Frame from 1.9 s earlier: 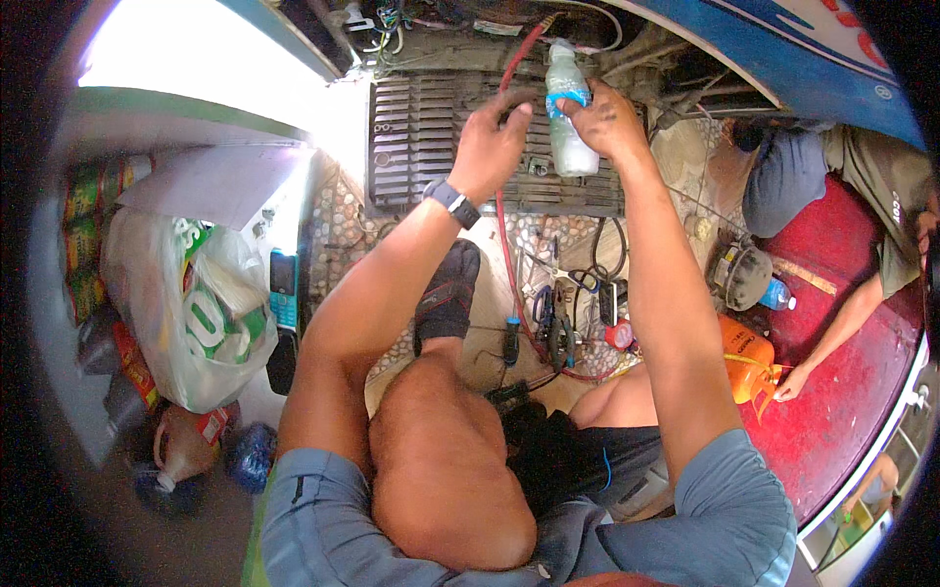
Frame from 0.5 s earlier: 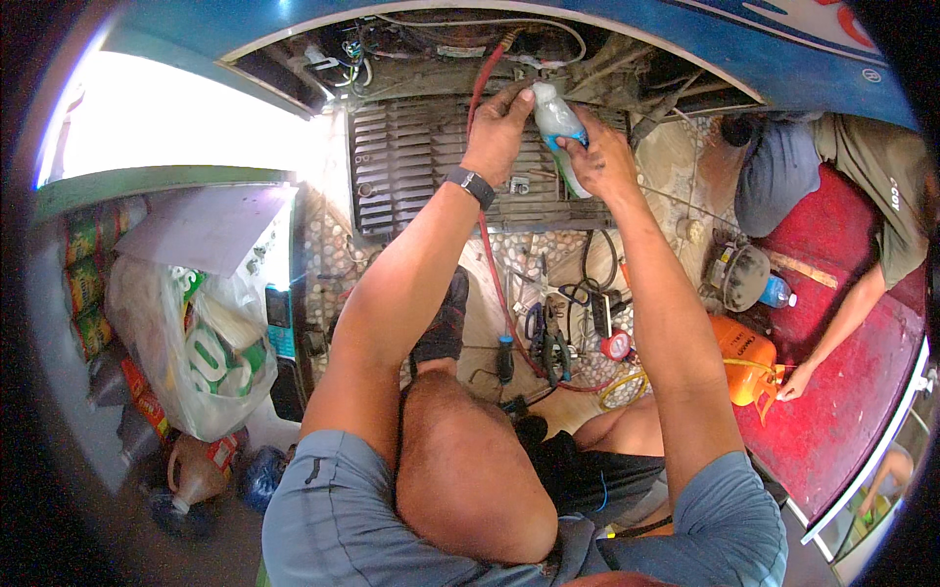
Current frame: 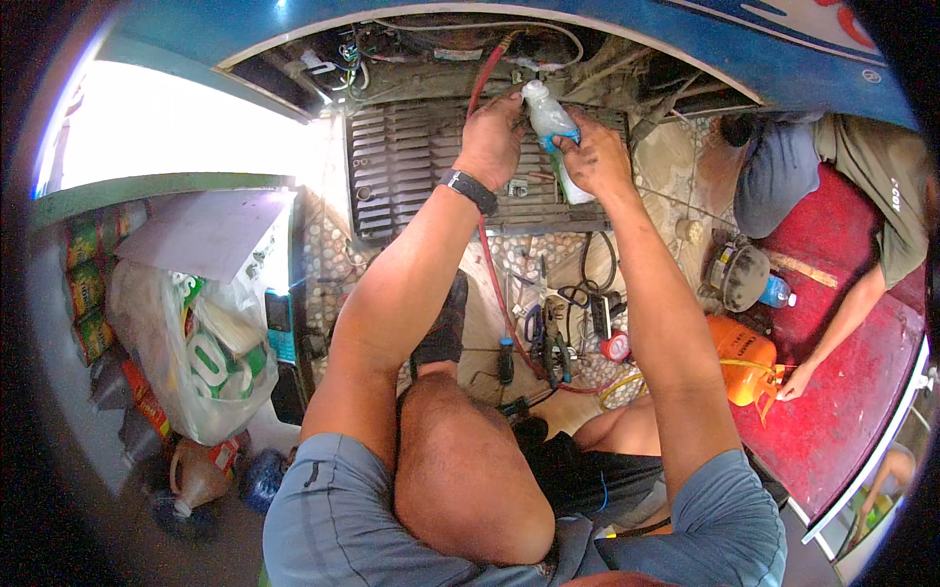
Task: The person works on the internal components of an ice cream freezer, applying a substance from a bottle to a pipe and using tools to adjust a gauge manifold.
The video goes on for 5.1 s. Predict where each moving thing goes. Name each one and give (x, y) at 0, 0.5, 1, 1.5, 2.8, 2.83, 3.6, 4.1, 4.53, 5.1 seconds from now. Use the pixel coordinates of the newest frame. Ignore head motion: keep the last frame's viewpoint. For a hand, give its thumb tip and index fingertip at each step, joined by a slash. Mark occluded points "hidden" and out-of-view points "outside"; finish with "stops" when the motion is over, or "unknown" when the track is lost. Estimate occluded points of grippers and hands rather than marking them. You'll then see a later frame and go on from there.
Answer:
clear plastic bottle of soapy water with blue label: (560, 141) (563, 142) (570, 146) (572, 163) (573, 265) (573, 264) (575, 252) (568, 202) (565, 196) (564, 192)
left hand: (512, 93)/(522, 87) (509, 92)/(525, 87) (520, 72)/(525, 66) (530, 70)/(529, 65) (533, 47)/(555, 56) (533, 46)/(555, 55) (521, 49)/(553, 58) (523, 112)/(544, 116) (530, 127)/(551, 132) (518, 125)/(534, 132)
right hand: (556, 137)/(563, 111) (562, 140)/(570, 114) (566, 144)/(580, 117) (567, 160)/(583, 133) (570, 261)/(587, 233) (569, 262)/(587, 234) (573, 248)/(592, 220) (566, 200)/(581, 171) (563, 192)/(580, 164) (562, 184)/(570, 162)

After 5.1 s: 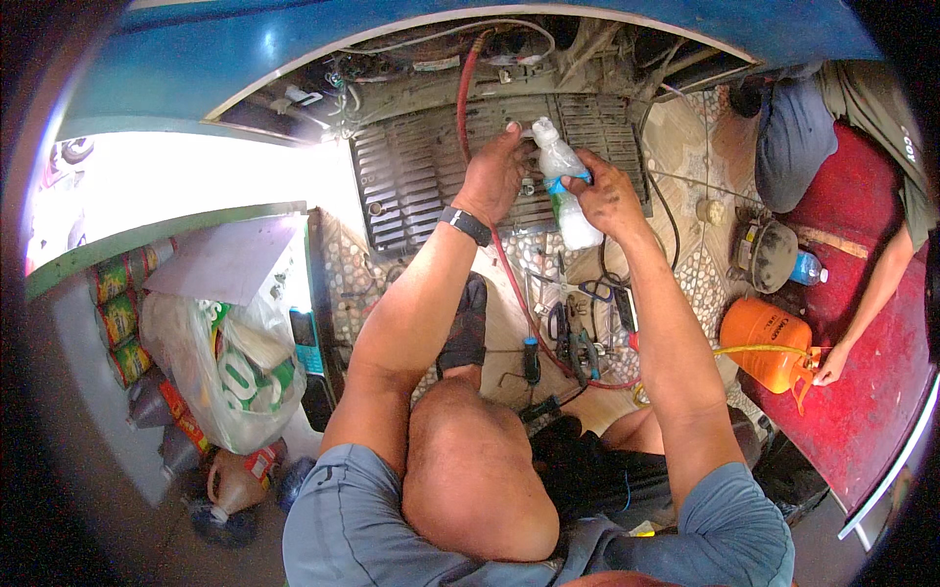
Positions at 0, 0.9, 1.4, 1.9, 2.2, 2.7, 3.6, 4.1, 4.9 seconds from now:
clear plastic bottle of soapy water with blue label: (567, 185) (584, 191) (569, 208) (570, 209) (569, 212) (556, 231) (556, 241) (552, 243) (564, 254)
left hand: (508, 124)/(527, 127) (527, 60)/(533, 56) (516, 50)/(520, 47) (511, 51)/(511, 49) (532, 72)/(534, 70) (488, 47)/(492, 46) (518, 48)/(515, 51) (509, 67)/(500, 48) (538, 232)/(522, 197)
right hand: (563, 177)/(570, 153) (576, 181)/(593, 158) (572, 201)/(587, 178) (568, 202)/(580, 180) (569, 205)/(580, 184) (552, 226)/(565, 199) (554, 237)/(566, 210) (552, 242)/(563, 210) (563, 252)/(558, 224)

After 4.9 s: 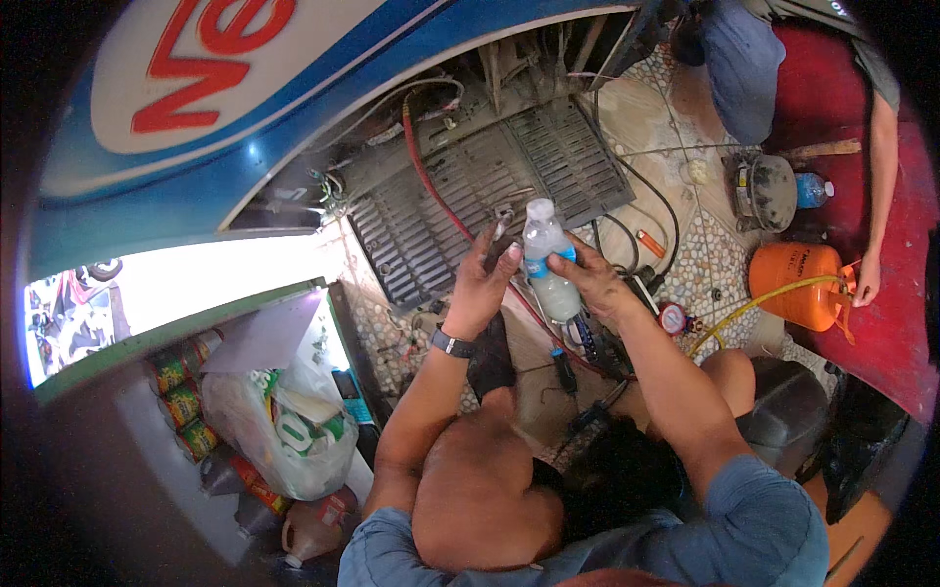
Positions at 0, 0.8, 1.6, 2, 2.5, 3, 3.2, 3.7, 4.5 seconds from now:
clear plastic bottle of soapy water with blue label: (549, 261) (510, 275) (491, 284) (493, 287) (540, 231) (531, 251) (527, 234) (483, 261) (473, 260)
left hand: (513, 249)/(497, 222) (500, 291)/(466, 251) (485, 297)/(447, 240) (490, 290)/(448, 232) (453, 255)/(421, 219) (417, 257)/(416, 239) (419, 254)/(421, 240) (411, 243)/(431, 231) (405, 260)/(423, 248)
right hand: (544, 259)/(539, 236) (506, 304)/(519, 248) (487, 315)/(481, 251) (503, 315)/(484, 253) (522, 258)/(524, 246) (526, 272)/(527, 243) (520, 261)/(522, 230) (471, 287)/(476, 237) (464, 277)/(463, 248)

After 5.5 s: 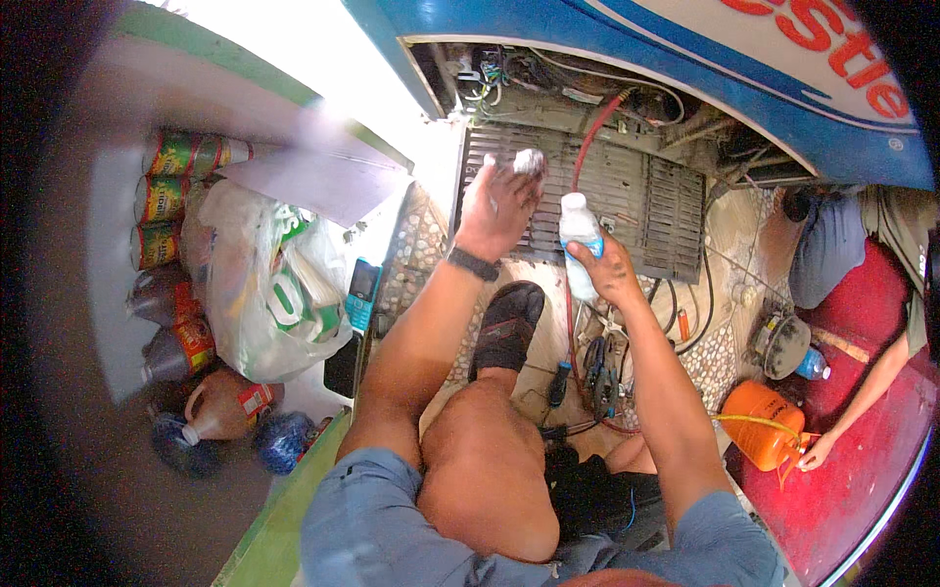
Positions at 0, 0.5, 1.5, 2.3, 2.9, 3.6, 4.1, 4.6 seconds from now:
clear plastic bottle of soapy water with blue label: (582, 245) (589, 257) (585, 263) (589, 265) (586, 267) (584, 271) (593, 289) (575, 179)
left hand: (490, 158)/(528, 157) (518, 86)/(517, 81) (525, 122)/(522, 91) (524, 112)/(512, 84) (520, 119)/(511, 94) (522, 105)/(518, 87) (505, 162)/(507, 150) (553, 211)/(558, 218)
right hand: (569, 244)/(579, 231) (574, 256)/(584, 242) (571, 265)/(582, 246) (575, 268)/(587, 248) (573, 270)/(584, 249) (572, 272)/(581, 256) (581, 294)/(594, 271) (597, 230)/(602, 186)

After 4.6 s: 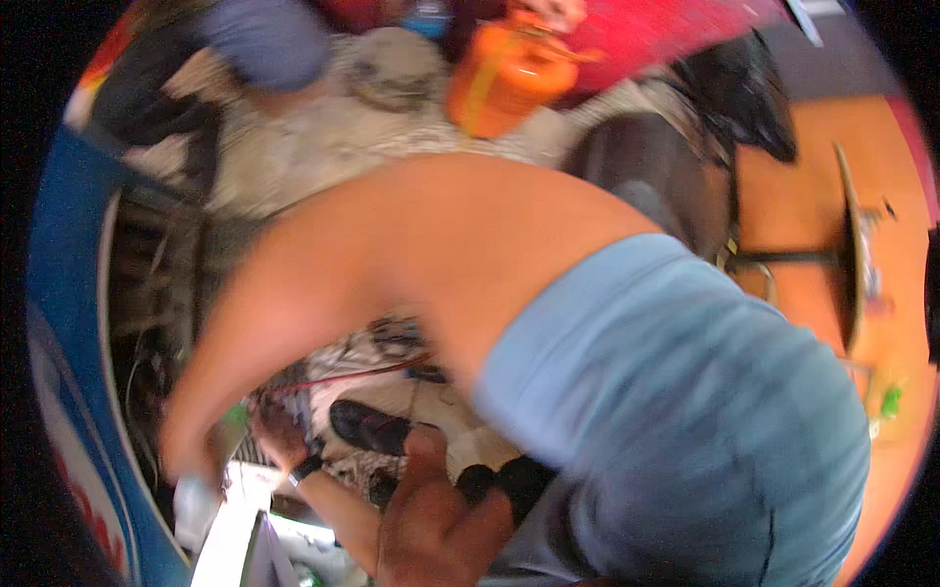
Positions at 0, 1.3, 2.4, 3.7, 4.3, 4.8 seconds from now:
clear plastic bottle of soapy water with blue label: (204, 481) (307, 281) (314, 267) (320, 266) (323, 262) (323, 259)
left hand: (252, 405)/(262, 384) (265, 310)/(264, 291) (247, 293)/(245, 273) (173, 251)/(159, 241) (190, 274)/(148, 273) (201, 290)/(153, 280)
right hand: (233, 445)/(202, 434) (315, 304)/(303, 276) (311, 281)/(316, 263) (318, 281)/(318, 259) stops

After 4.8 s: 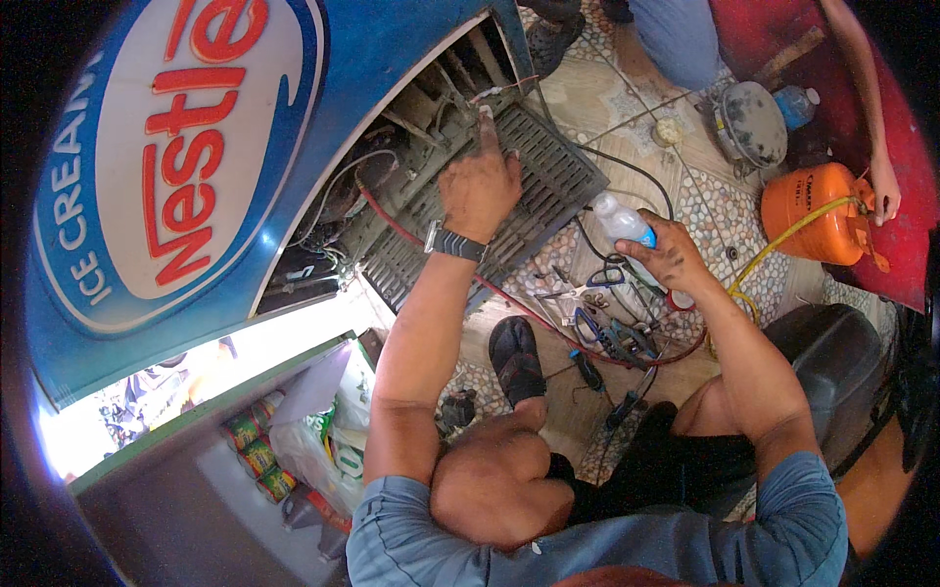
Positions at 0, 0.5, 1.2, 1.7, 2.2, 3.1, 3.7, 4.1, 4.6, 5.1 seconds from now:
clear plastic bottle of soapy water with blue label: (634, 236) (632, 233) (649, 229) (673, 211) (668, 165) (695, 172) stops
left hand: (513, 159)/(475, 113) (503, 135)/(464, 99) (505, 135)/(473, 134) (528, 210)/(503, 187) (544, 253)/(533, 230) (561, 271)/(557, 242) (563, 286)/(554, 262) (584, 274)/(583, 250) (582, 59)/(557, 60) (590, 60)/(568, 57)
right hand: (619, 246)/(629, 226) (617, 245)/(629, 225) (636, 241)/(647, 213) (655, 225)/(670, 195) (648, 167)/(676, 152) (697, 280)/(701, 271) (707, 302)/(715, 282) (705, 305)/(716, 283) (699, 306)/(714, 283) (705, 300)/(721, 288)

